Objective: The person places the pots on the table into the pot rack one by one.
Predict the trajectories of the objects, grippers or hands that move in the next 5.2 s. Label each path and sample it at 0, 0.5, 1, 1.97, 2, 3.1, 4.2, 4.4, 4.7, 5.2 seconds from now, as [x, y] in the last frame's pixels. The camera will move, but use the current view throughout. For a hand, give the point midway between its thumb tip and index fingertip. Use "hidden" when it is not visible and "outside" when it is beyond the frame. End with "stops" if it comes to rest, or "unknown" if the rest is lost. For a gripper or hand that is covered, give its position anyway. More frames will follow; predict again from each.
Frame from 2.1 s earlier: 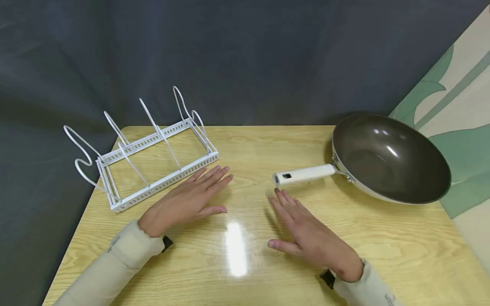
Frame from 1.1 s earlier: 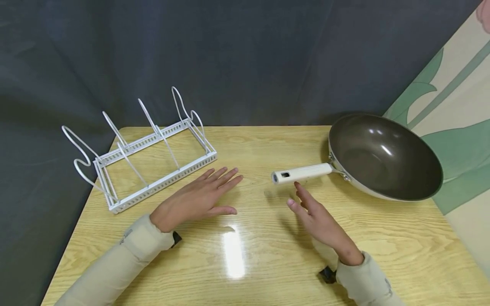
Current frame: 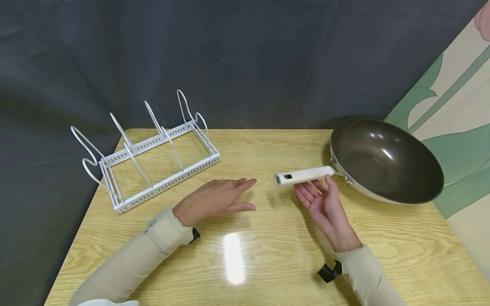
left hand: [260, 194] [268, 188] [275, 187] [293, 180] [295, 179] [306, 182] [309, 184] [307, 184] [305, 188] [302, 191]
right hand: [324, 175] [332, 170] [334, 167] [339, 162] [339, 162] [342, 155] [336, 158] [335, 160] [334, 164] [335, 171]

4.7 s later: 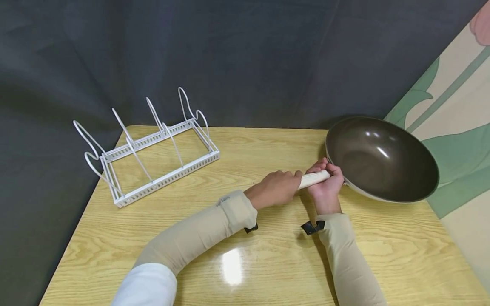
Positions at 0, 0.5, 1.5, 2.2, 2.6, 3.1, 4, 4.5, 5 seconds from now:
white wok with dark interior and cream handle: [379, 161] [379, 160] [382, 157] [393, 142] [395, 135] [401, 128] [395, 103] [385, 84] [374, 75]
left hand: [302, 186] [300, 189] [298, 200] [298, 199] [296, 196] [294, 198] [288, 199] [288, 203] [284, 206]
right hand: [331, 163] [332, 170] [331, 175] [332, 170] [330, 166] [328, 166] [318, 160] [311, 158] [303, 159]

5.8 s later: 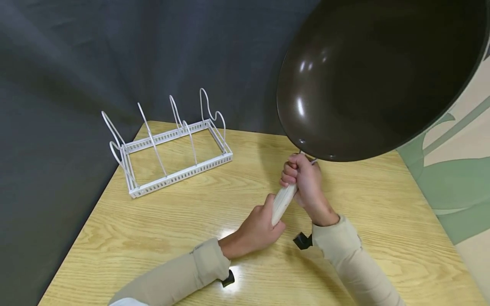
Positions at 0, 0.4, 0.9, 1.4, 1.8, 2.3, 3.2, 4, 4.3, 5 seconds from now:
white wok with dark interior and cream handle: [377, 73] [353, 69] [319, 65] [281, 62] [261, 60] [238, 61] [216, 70] [207, 74] [204, 77] [202, 86]
left hand: [286, 212] [275, 211] [265, 211] [259, 214] [259, 214] [259, 220] [258, 225] [255, 228] [254, 230] [250, 230]
right hand: [299, 164] [284, 162] [268, 161] [252, 163] [245, 163] [236, 162] [226, 169] [220, 170] [219, 171] [216, 173]

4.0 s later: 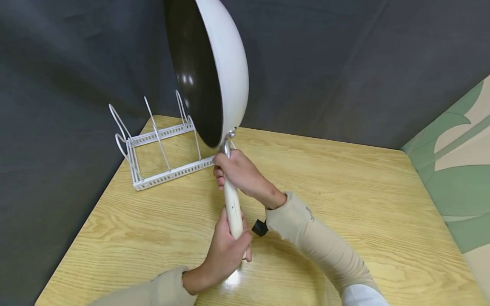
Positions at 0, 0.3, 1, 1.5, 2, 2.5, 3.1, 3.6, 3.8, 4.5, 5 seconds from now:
white wok with dark interior and cream handle: [211, 70] [208, 73] [206, 82] [204, 90] [203, 95] [204, 98] [203, 99] stops
left hand: [254, 226] [253, 227] [249, 228] [248, 228] [246, 228] [246, 228] [246, 228] [245, 228] [245, 228] [245, 226] [244, 223]
right hand: [221, 166] [220, 168] [218, 169] [217, 171] stops

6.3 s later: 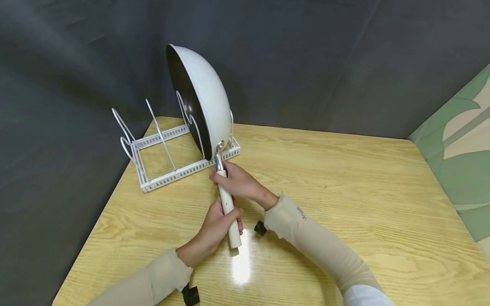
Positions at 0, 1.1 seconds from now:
right hand: [218, 176] [268, 180]

